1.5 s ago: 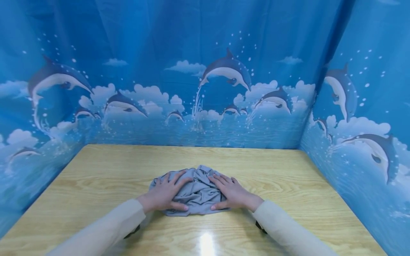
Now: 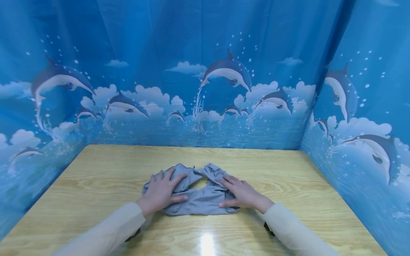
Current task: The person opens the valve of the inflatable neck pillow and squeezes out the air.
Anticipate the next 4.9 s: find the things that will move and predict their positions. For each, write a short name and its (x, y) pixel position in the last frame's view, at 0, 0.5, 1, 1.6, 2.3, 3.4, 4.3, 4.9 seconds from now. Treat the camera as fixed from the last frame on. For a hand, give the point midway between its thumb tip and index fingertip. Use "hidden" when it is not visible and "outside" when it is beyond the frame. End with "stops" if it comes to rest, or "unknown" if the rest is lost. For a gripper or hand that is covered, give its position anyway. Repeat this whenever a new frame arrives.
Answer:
right hand: (218, 192) (220, 192) (221, 191) (223, 188) (222, 179) (234, 168) (230, 186) (230, 190)

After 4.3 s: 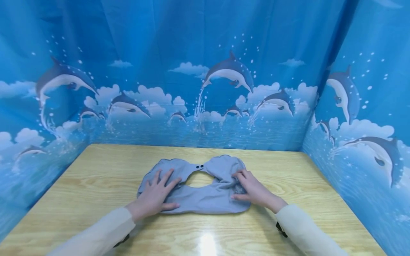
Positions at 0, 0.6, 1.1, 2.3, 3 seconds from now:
right hand: (231, 186) (231, 190) (230, 190) (221, 198) (222, 194)

